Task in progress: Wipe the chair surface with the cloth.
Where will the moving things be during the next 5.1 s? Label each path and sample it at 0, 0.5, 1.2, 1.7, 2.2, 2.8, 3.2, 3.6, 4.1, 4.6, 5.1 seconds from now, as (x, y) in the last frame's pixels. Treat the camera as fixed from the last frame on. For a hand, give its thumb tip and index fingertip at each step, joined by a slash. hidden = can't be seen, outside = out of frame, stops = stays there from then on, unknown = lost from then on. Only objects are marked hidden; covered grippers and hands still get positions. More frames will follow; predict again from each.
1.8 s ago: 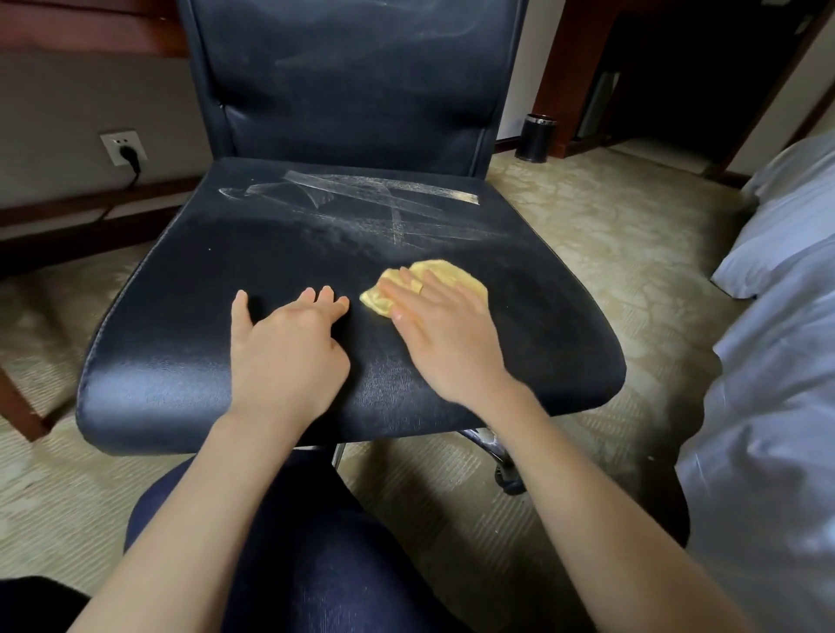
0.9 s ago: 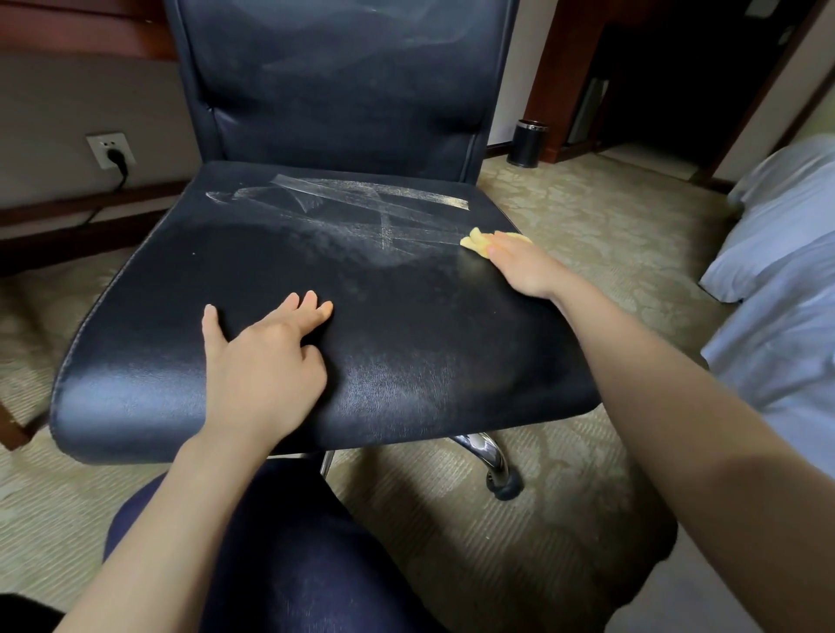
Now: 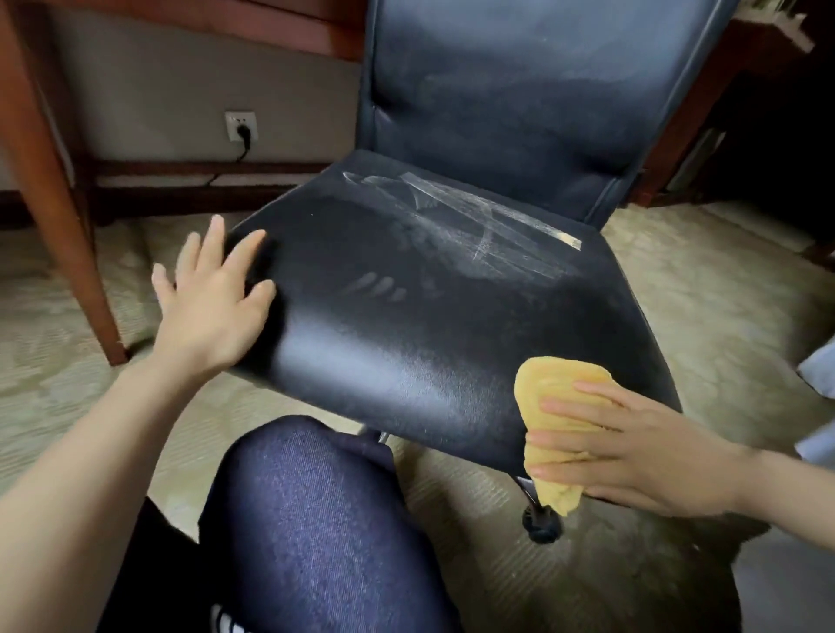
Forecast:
yellow cloth: (561, 424) (406, 346) (346, 268) (465, 409) (259, 307) (378, 366) (460, 392) (330, 324) (261, 239) (368, 321) (583, 301)
black leather swivel chair: (457, 248) (449, 253) (450, 254) (450, 257) (431, 256) (442, 258) (451, 256) (451, 254) (468, 256) (479, 257) (486, 251)
left hand: (267, 281)/(258, 233) (230, 283)/(216, 232) (217, 301)/(219, 243) (204, 284)/(216, 235) (168, 266)/(216, 279) (198, 268)/(194, 252) (222, 273)/(197, 251) (207, 269)/(189, 248) (207, 269)/(179, 259) (259, 286)/(244, 247) (417, 393)/(408, 299)
right hand: (571, 478)/(525, 456) (409, 391)/(372, 375) (339, 295)/(305, 270) (477, 469)/(439, 449) (233, 358)/(201, 347) (380, 434)/(343, 413) (456, 450)/(423, 427) (318, 369)/(286, 358) (233, 273)/(199, 253) (353, 360)/(320, 336) (576, 321)/(554, 299)

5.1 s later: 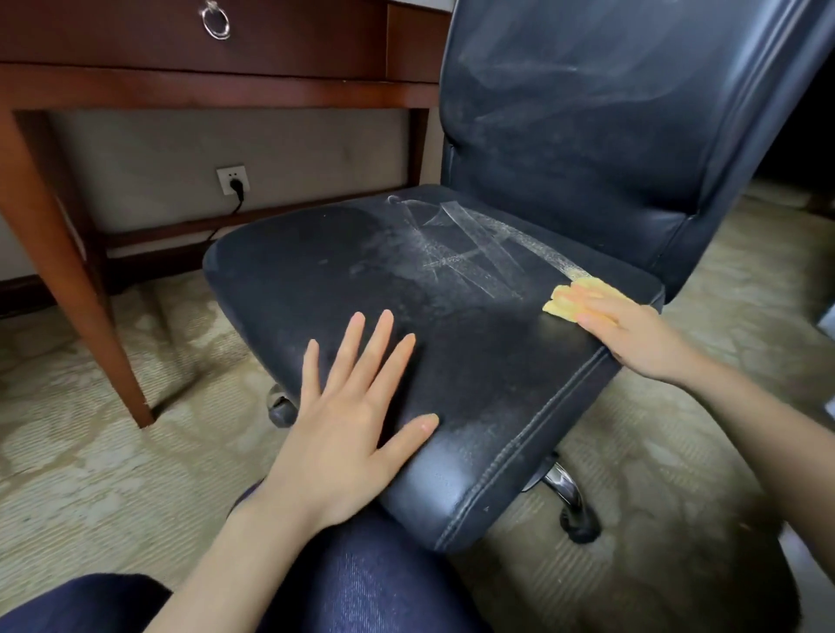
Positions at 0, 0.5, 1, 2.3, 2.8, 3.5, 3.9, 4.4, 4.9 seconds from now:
yellow cloth: (582, 299) (596, 284) (544, 344) (565, 332) (560, 367) (581, 321) (529, 294) (507, 262) (494, 326)
black leather swivel chair: (476, 271) (491, 265) (506, 256) (498, 258) stops
left hand: (432, 414)/(411, 325) (532, 496)/(511, 360) (492, 360)/(481, 282) (488, 344)/(464, 290) (510, 359)/(518, 322) (506, 359)/(510, 321) (506, 357)/(505, 310) (504, 356)/(499, 312) (487, 346)/(462, 283)
right hand: (578, 319)/(554, 301) (584, 289)/(567, 276) (524, 367)/(499, 340) (545, 345)/(528, 327) (562, 328)/(547, 298) (605, 275)/(612, 273) (527, 295)/(533, 283) (504, 270)/(527, 287) (498, 344)/(490, 336)

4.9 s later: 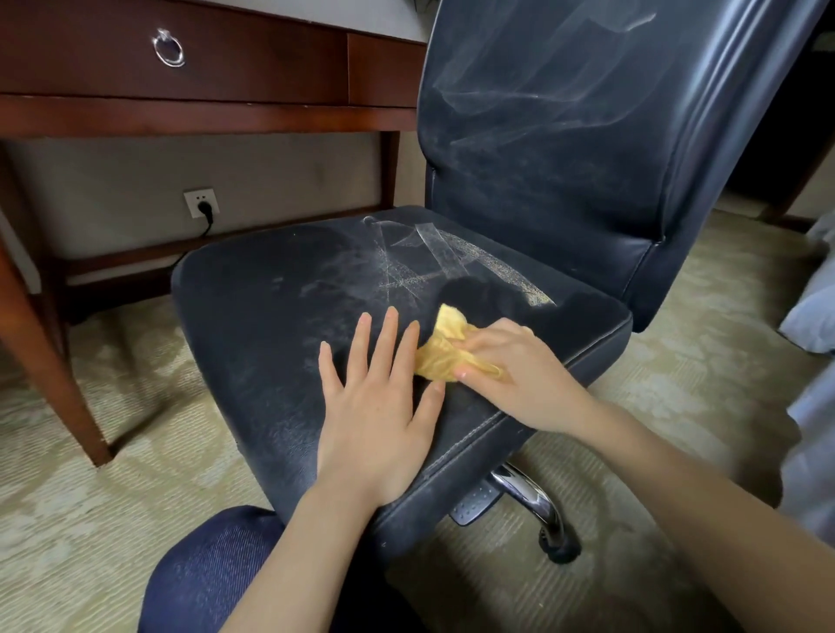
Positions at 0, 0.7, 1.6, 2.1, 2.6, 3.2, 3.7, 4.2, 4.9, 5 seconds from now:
yellow cloth: (451, 350) (563, 277) (573, 327) (608, 304) (550, 394) (479, 346) (546, 271) (394, 304) (525, 284) (526, 274)
left hand: (436, 374)/(414, 308) (440, 373)/(424, 306) (408, 377)/(417, 317) (407, 377)/(411, 319) (405, 373)/(412, 318) (424, 359)/(419, 313) (428, 359)/(417, 310) (412, 353)/(403, 298) (424, 358)/(396, 306) (425, 359)/(397, 307)
right hand: (456, 368)/(448, 360) (567, 278)/(572, 282) (576, 343)/(560, 325) (614, 311)/(617, 294) (551, 410)/(546, 386) (484, 349)/(477, 335) (547, 271)/(557, 276) (402, 317)/(392, 318) (535, 293)/(534, 299) (536, 277)/(537, 287)

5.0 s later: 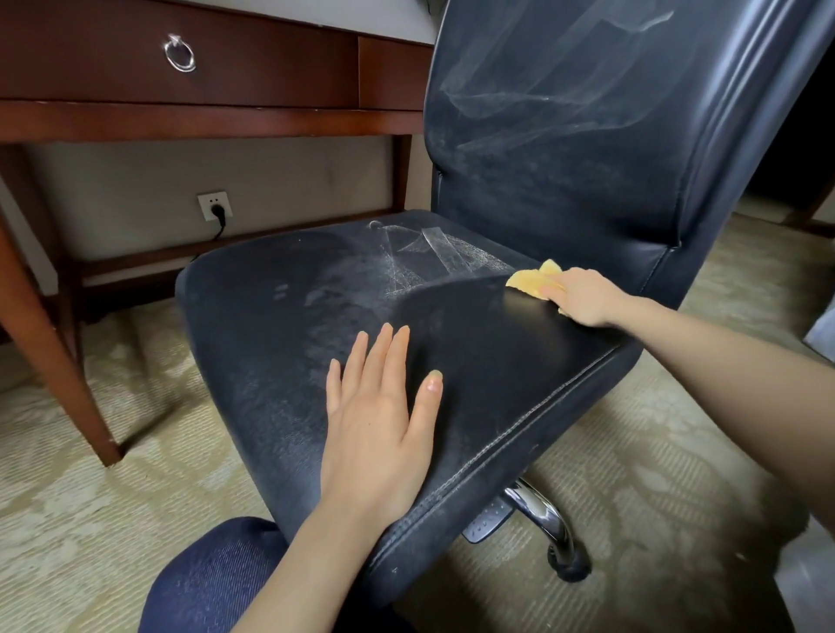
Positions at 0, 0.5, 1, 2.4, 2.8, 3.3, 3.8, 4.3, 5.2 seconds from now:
yellow cloth: (538, 281) (478, 313) (428, 433) (420, 424) (526, 396) (532, 276) (523, 272) (487, 302) (444, 295)
black leather swivel chair: (454, 287) (454, 287) (453, 290) (433, 298) (439, 286) (403, 286) (396, 285) (384, 284) (362, 275)
left hand: (428, 373)/(401, 316) (405, 366)/(406, 319) (350, 351)/(368, 316) (237, 355)/(253, 352) (267, 334)/(254, 310) (272, 322)/(269, 318) (293, 336)/(284, 328) (394, 424)/(356, 372) (342, 320)/(315, 256)
right hand: (548, 285)/(548, 294) (483, 324)/(466, 324) (425, 459)/(393, 434) (422, 452)/(393, 433) (538, 420)/(510, 402) (530, 280)/(535, 278) (521, 275)/(524, 269) (491, 311)/(486, 294) (454, 306)/(436, 298)

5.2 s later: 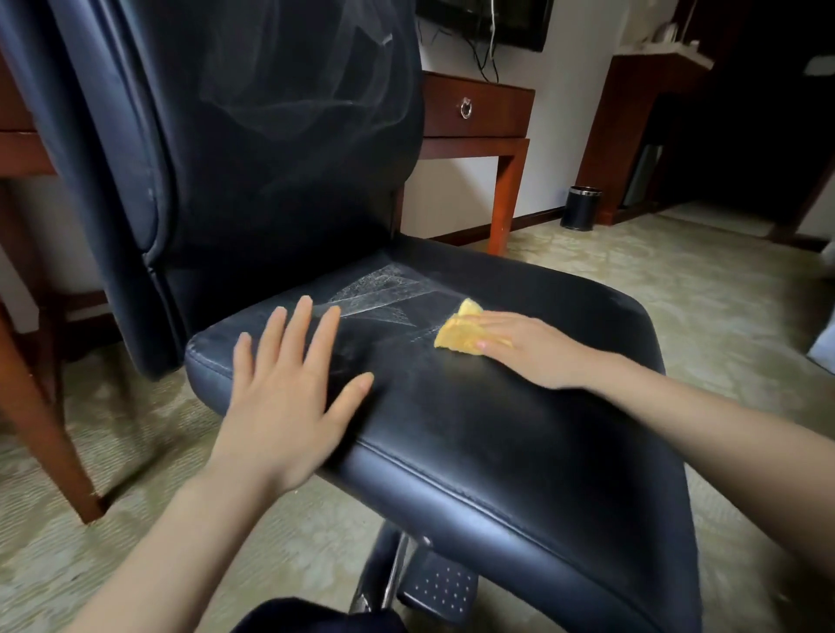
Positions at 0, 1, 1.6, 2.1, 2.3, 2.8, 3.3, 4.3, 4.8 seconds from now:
yellow cloth: (465, 330) (428, 339) (428, 299) (420, 264) (416, 280) (381, 382) (391, 446) (294, 343) (262, 324)
black leather swivel chair: (378, 313) hidden (348, 319) (348, 319) (348, 319) (348, 319) (348, 319) (353, 310) (338, 313)
right hand: (476, 342)/(454, 333) (435, 356)/(422, 350) (430, 309)/(424, 294) (420, 270)/(430, 264) (412, 285)/(429, 282) (389, 401)/(359, 378) (409, 454)/(365, 437) (311, 356)/(285, 337) unknown

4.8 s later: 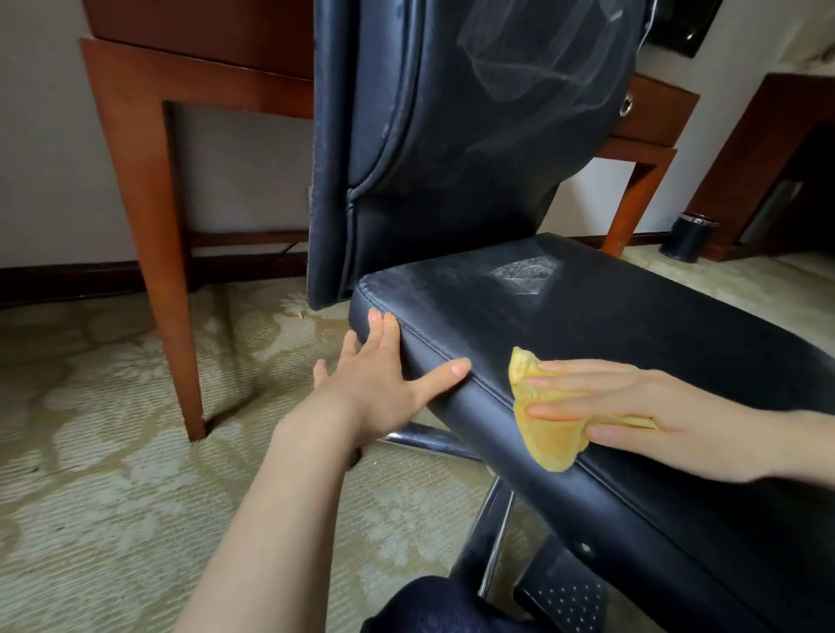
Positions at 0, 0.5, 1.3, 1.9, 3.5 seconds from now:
yellow cloth: (427, 291) (396, 269) (476, 351) (489, 341) (586, 337)
left hand: (468, 366)/(391, 306) (464, 409)/(382, 294) (460, 414)/(377, 297) (461, 410)/(379, 297) (522, 356)/(432, 258)

